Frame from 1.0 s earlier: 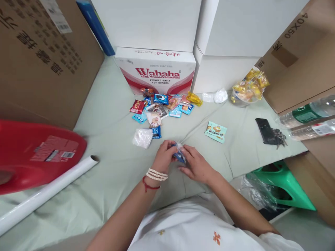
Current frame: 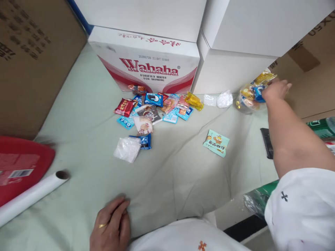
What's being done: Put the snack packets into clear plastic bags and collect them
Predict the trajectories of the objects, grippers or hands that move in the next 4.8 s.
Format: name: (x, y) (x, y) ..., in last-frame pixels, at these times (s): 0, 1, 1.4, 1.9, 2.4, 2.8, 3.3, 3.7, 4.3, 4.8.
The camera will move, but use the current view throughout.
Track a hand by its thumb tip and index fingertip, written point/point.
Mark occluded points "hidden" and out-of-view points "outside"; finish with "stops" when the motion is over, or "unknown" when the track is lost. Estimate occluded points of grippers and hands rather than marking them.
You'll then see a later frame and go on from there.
blue snack packet in clear plastic: (275, 98) (264, 94) stops
clear plastic bag: (210, 100) (168, 172) (167, 183) (163, 178) (158, 180) (164, 180) (178, 192) (166, 189) (164, 194) (170, 182)
left hand: (125, 211)/(131, 203) (155, 202)/(155, 198) (161, 183)/(160, 183) (153, 190)/(157, 187) (148, 182)/(149, 176) (142, 170)/(141, 173) (143, 185)/(147, 188) (148, 194)/(149, 197) (159, 180)/(150, 193) (135, 177)/(137, 183)

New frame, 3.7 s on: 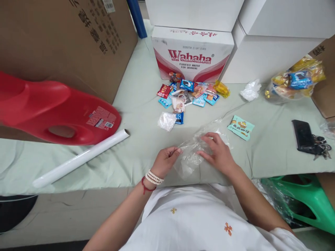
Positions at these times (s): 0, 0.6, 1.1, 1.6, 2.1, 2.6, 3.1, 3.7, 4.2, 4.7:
clear plastic bag: (196, 150) (195, 153) (199, 145) (203, 147) (205, 146) (206, 139) (209, 148) (204, 148) (207, 152) (204, 154)
pink snack packet: (199, 90) (199, 90) (199, 90) (199, 90) (199, 90) (199, 90) (199, 90) (214, 107) (202, 150) (202, 150)
pink snack packet: (210, 89) (210, 89) (210, 89) (210, 89) (210, 89) (210, 89) (210, 89) (210, 89) (209, 90) (212, 124)
yellow snack packet: (222, 89) (222, 89) (222, 89) (222, 89) (222, 89) (222, 89) (222, 89) (222, 89) (219, 87) (218, 99)
left hand: (183, 150)/(182, 156) (191, 143)/(183, 152) (174, 137)/(173, 145) (180, 152)/(186, 145) (191, 165)/(183, 138) (190, 152)/(187, 135) (194, 161)/(190, 139) (194, 162)/(187, 135) (194, 162)/(187, 136) (191, 156)/(185, 135)
right hand: (201, 150)/(201, 142) (200, 152)/(192, 154) (234, 151)/(227, 150) (239, 132)/(235, 129) (235, 122)/(233, 118) (233, 147)/(233, 149) (222, 106)/(219, 107) (216, 110)/(212, 109) (203, 105)/(206, 97) (216, 113)/(215, 117)

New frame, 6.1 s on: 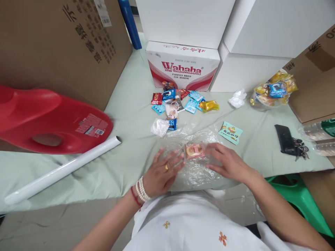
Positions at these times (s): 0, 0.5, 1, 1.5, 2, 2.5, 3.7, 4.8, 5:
clear plastic bag: (196, 159) (195, 149) (191, 146) (194, 147) (190, 150) (191, 150) (203, 148) (200, 148) (198, 140)
pink snack packet: (195, 150) (195, 150) (195, 150) (196, 148) (191, 150) (192, 149) (202, 148) (199, 147) (198, 141)
left hand: (174, 174)/(184, 161) (169, 166)/(170, 169) (164, 143)/(166, 139) (189, 154)/(192, 148) (175, 150)/(177, 144) (172, 160)/(177, 161) (194, 148)/(197, 152) (198, 148)/(195, 146) (198, 150)/(199, 143)
right hand: (206, 167)/(200, 153) (219, 159)/(215, 160) (198, 127)/(196, 120) (195, 133)/(193, 135) (195, 156)/(189, 154) (198, 156)/(187, 152) (212, 145)/(206, 142) (208, 151)/(204, 151) (200, 152)/(196, 146)

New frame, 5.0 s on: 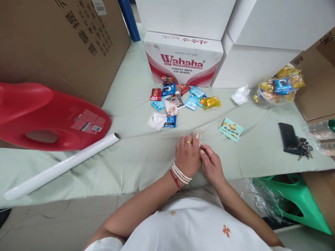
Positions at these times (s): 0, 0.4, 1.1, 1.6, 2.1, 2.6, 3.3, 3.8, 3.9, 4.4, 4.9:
clear plastic bag: (197, 138) (201, 148) (251, 106) stops
pink snack packet: (197, 139) (201, 147) (251, 106) stops
clear plastic bag: (240, 96) (240, 96) (240, 96) (226, 98) (220, 99) (184, 137) (189, 144) (196, 150) (195, 150) (191, 150) (192, 142)
left hand: (198, 149)/(198, 141) (195, 160)/(196, 148) (146, 174)/(147, 172) (147, 174)/(151, 172) (146, 166)/(149, 165) (182, 140)/(180, 140) (187, 146)/(185, 150) (184, 148)/(183, 152) (184, 147)/(183, 152) (181, 149)/(178, 152) (186, 143)/(184, 148)
right hand: (200, 151)/(196, 144) (207, 146)/(206, 142) (254, 101)/(256, 99) (224, 93)/(227, 93) (222, 91)/(223, 93) (187, 138)/(184, 139) (192, 147)/(188, 149) (199, 152)/(195, 155) (199, 151)/(195, 154) (202, 147)/(199, 147) (202, 140)/(202, 142)

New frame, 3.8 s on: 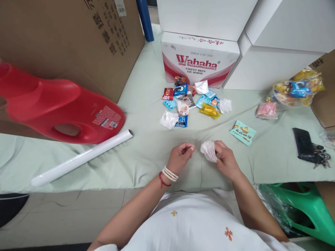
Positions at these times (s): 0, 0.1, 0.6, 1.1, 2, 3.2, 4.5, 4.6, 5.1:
clear plastic bag: (209, 151) (208, 151) (205, 151) (205, 143) (197, 141) (199, 154) (197, 150) stops
left hand: (197, 148)/(195, 152) (197, 147)/(195, 152) (194, 148)/(190, 151) (200, 143)/(197, 147) (194, 137)/(191, 137) (196, 141)/(202, 144) (178, 143)/(179, 136) (182, 137)/(182, 142) (173, 139)/(171, 147)
right hand: (211, 153)/(208, 156) (211, 152)/(207, 154) (215, 147)/(211, 147) (215, 141)/(214, 143) (202, 140)/(201, 142) (225, 134)/(217, 140) (221, 141)/(223, 132) (211, 142)/(212, 136) (223, 136)/(223, 140)

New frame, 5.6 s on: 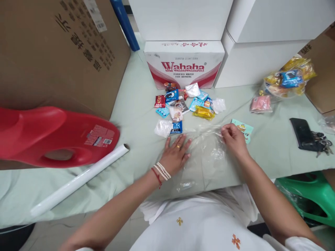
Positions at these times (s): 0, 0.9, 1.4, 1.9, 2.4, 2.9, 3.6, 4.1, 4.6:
clear plastic bag: (203, 157) (200, 163) (200, 159) (200, 157) (198, 157) (197, 161) (202, 146) (196, 144) (192, 143)
dark blue snack packet: (176, 128) (186, 122) (185, 108) (184, 92) (210, 143) (201, 144) (203, 146) (203, 146) (203, 144)
dark blue snack packet: (172, 96) (172, 96) (169, 92) (183, 96) (210, 146) (201, 147) (203, 149) (203, 149) (205, 146)
left hand: (188, 155)/(192, 142) (190, 158)/(189, 141) (189, 156)/(188, 141) (187, 154)/(184, 139) (185, 159)/(182, 136) (180, 156)/(182, 143) (178, 154)/(178, 155) (187, 157)/(195, 147) (196, 156)/(203, 145)
right hand: (222, 129)/(223, 131) (189, 126)/(187, 118) (171, 100)/(169, 90) (187, 102)/(185, 91) (215, 149)/(210, 138) (207, 148)/(200, 139) (224, 149)/(223, 152) (217, 132)/(220, 136) (194, 130)/(190, 126)

